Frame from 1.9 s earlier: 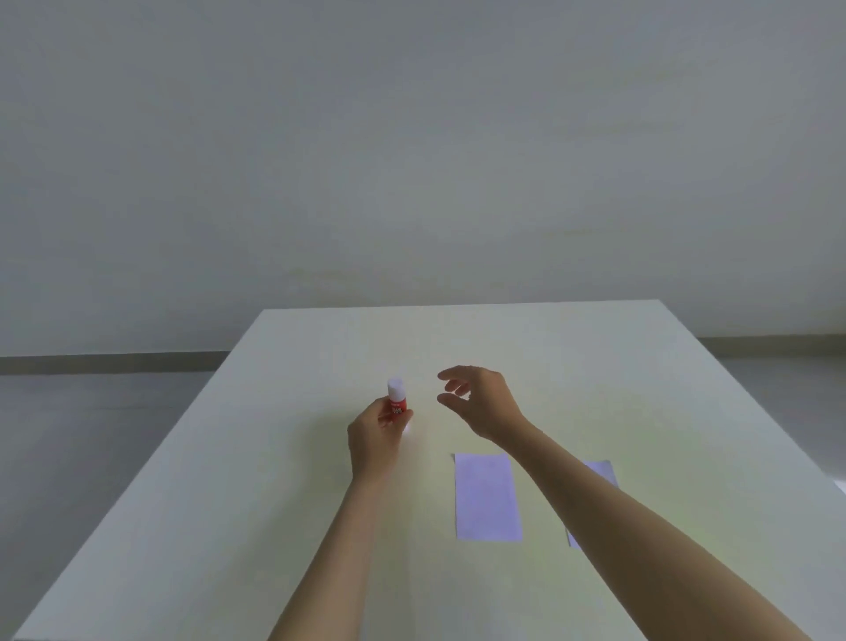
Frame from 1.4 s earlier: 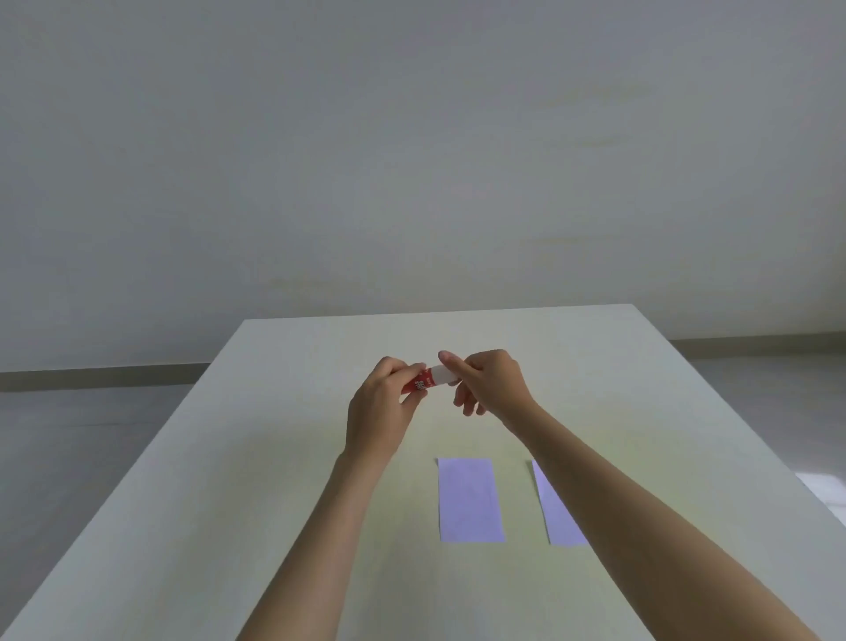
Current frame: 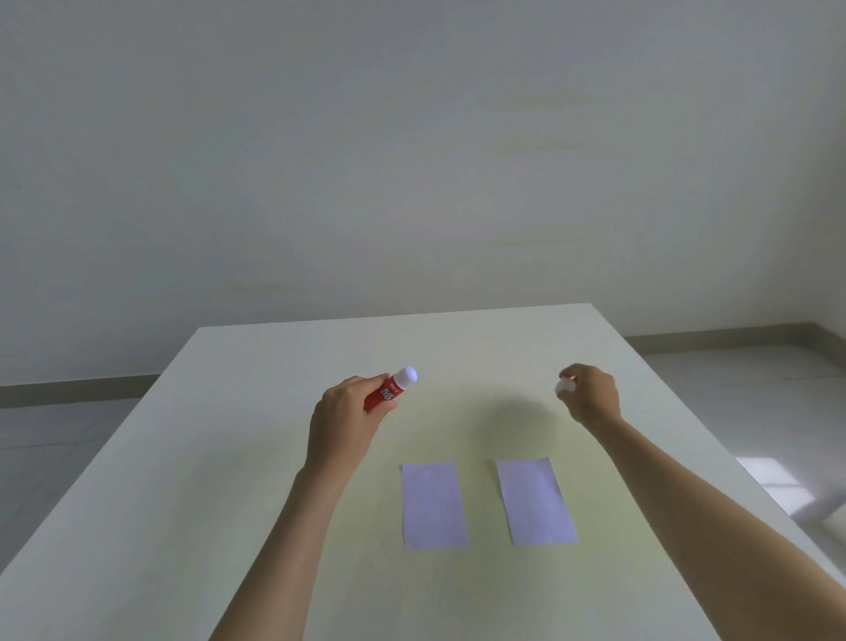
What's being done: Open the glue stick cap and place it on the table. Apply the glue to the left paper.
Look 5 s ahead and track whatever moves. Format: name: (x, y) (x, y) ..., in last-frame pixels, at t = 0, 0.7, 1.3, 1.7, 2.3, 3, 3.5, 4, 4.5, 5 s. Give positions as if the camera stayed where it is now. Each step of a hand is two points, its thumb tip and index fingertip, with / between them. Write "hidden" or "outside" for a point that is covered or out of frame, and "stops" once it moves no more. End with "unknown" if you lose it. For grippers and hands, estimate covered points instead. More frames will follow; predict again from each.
red and white glue stick: (389, 390) (405, 374) (436, 385) (431, 394) (438, 405) (445, 450) (430, 452) (470, 448) (417, 462) (419, 499)
white glue stick cap: (564, 387) (563, 399) (562, 410) stops
left hand: (391, 397)/(392, 377) (411, 372)/(405, 372) (418, 355)/(434, 362) (414, 361)/(429, 366) (426, 374)/(440, 367) (414, 523)/(408, 451) (413, 530)/(412, 460) (412, 536)/(407, 460) (413, 537)/(413, 467) (416, 536)/(409, 457)
right hand: (567, 388)/(561, 381) (474, 396)/(484, 357) (434, 402)/(448, 389) (430, 410)/(429, 416) (440, 421)/(431, 440) (452, 439)/(455, 441) (433, 442)/(436, 442) (472, 434)/(476, 433) (415, 452)/(422, 454) (413, 488)/(421, 491)

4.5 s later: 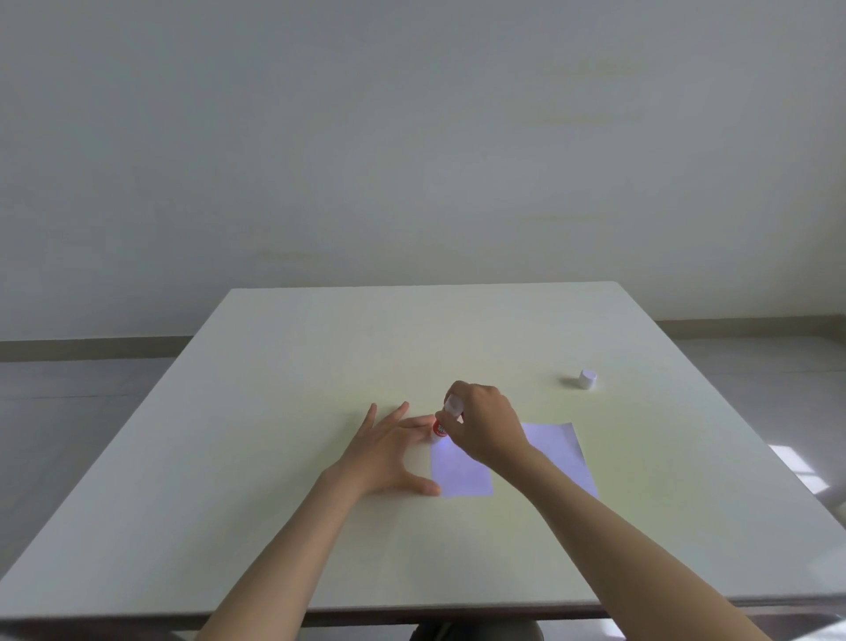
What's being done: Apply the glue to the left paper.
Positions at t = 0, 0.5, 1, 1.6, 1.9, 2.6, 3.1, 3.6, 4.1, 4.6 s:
red and white glue stick: (447, 418) (449, 450) (479, 456) (468, 425) (448, 430) (489, 411) (484, 438) (490, 464) (503, 441) (505, 443)
left hand: (440, 486)/(440, 425) (442, 486)/(436, 416) (443, 488)/(434, 416) (442, 487)/(434, 417) (442, 486)/(437, 420) (442, 488)/(434, 420) (443, 491)/(435, 420) (443, 491)/(433, 419) (442, 488)/(434, 420) (452, 453)/(441, 407)
right hand: (446, 409)/(451, 411) (444, 440)/(451, 444) (478, 444)/(485, 453) (470, 415)/(476, 421) (447, 418)/(451, 418) (490, 402)/(494, 405) (479, 433)/(483, 433) (479, 454)/(480, 446) (504, 437)/(511, 445) (511, 447)/(494, 450)

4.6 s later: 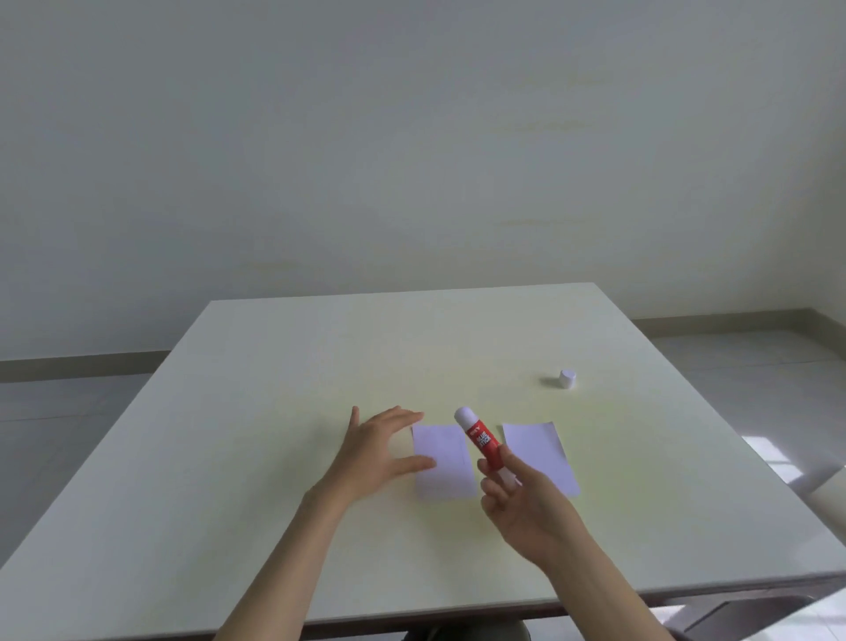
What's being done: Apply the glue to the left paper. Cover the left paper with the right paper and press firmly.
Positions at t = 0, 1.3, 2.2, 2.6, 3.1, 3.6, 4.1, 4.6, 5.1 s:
red and white glue stick: (486, 444) (353, 393) stops
pale purple paper sheet: (541, 455) (535, 458) (459, 419) (436, 426) (442, 451) (442, 454) stops
left hand: (435, 457)/(423, 411) (353, 393)/(359, 407) (421, 415)/(428, 416) (406, 425)/(409, 426) (415, 450)/(415, 456) (413, 456)/(411, 460) (411, 456)/(407, 446) (426, 488)/(424, 440) (429, 487)/(427, 429)
right hand: (493, 447)/(476, 452) (550, 429)/(555, 422) (484, 379)/(480, 380) (466, 414)/(466, 425) (477, 448)/(474, 456) (474, 449)/(474, 453) (477, 451)/(478, 449) (478, 451)/(475, 448) (445, 453)/(424, 437)

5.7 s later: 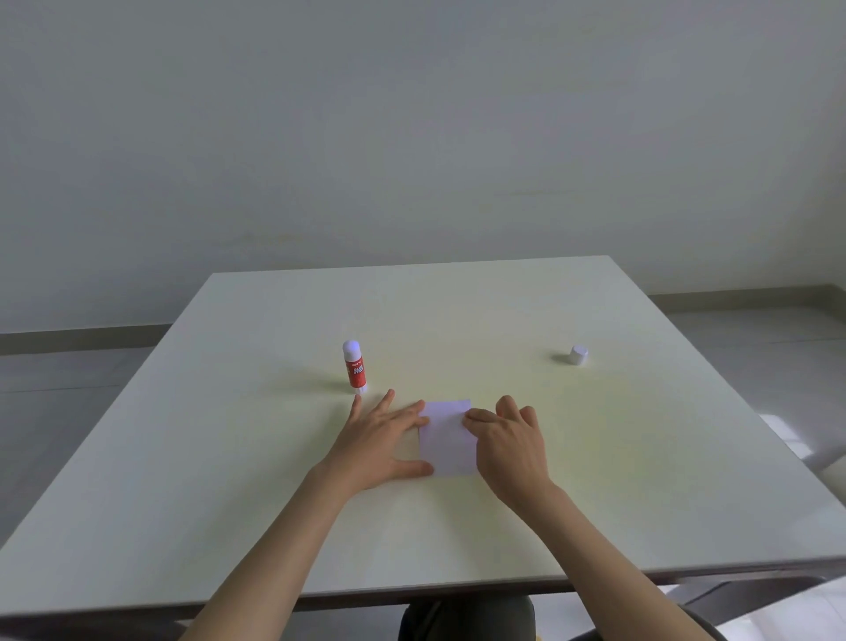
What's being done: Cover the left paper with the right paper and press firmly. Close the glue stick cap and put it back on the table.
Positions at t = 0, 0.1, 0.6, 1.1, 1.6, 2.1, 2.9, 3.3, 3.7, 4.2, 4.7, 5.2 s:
left hand: (432, 463)/(427, 411) (433, 464)/(428, 412) (432, 464)/(429, 412) (435, 464)/(428, 413) (433, 463)/(425, 404) (432, 464)/(421, 396) (434, 463)/(422, 394) (433, 462)/(422, 395) (434, 461)/(422, 394) (432, 462)/(422, 395) (426, 456)/(424, 405) (355, 374)/(324, 353)
right hand: (500, 435)/(470, 427) (507, 446)/(476, 442) (512, 503)/(488, 506) (473, 477)/(449, 478) (466, 426)/(449, 433) (500, 465)/(472, 469) (488, 487)/(458, 488) (490, 454)/(463, 457) (483, 439)/(463, 441) (516, 489)/(484, 481) (509, 482)/(478, 457) (581, 367)/(588, 335)

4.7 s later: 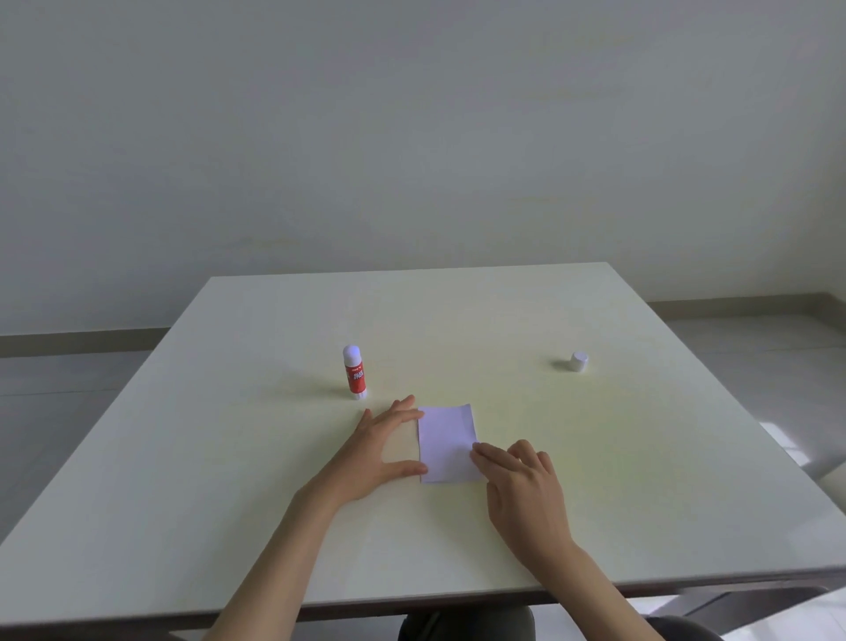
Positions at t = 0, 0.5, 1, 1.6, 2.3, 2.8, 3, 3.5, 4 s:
red and white glue stick: (354, 373) (354, 373) (356, 372) (411, 364) (422, 369) (425, 367) (428, 364) (421, 366) (368, 328)
white glue stick cap: (579, 361) (579, 361) (581, 359) (456, 353) (450, 361) (450, 360) (451, 360) (446, 353) (366, 306)
left hand: (426, 463)/(425, 412) (355, 379)/(324, 358) (361, 375)/(363, 389) (421, 367)/(421, 353) (430, 374)/(430, 345) (431, 377)/(430, 346) (434, 374)/(430, 342) (433, 376)/(428, 356) (370, 331)/(369, 333)
right hand: (510, 490)/(479, 464) (581, 374)/(588, 341) (584, 367)/(579, 355) (455, 360)/(461, 350) (461, 370)/(454, 352) (446, 364)/(450, 342) (444, 357)/(459, 366) (438, 361)/(442, 338) (475, 349)/(481, 363)

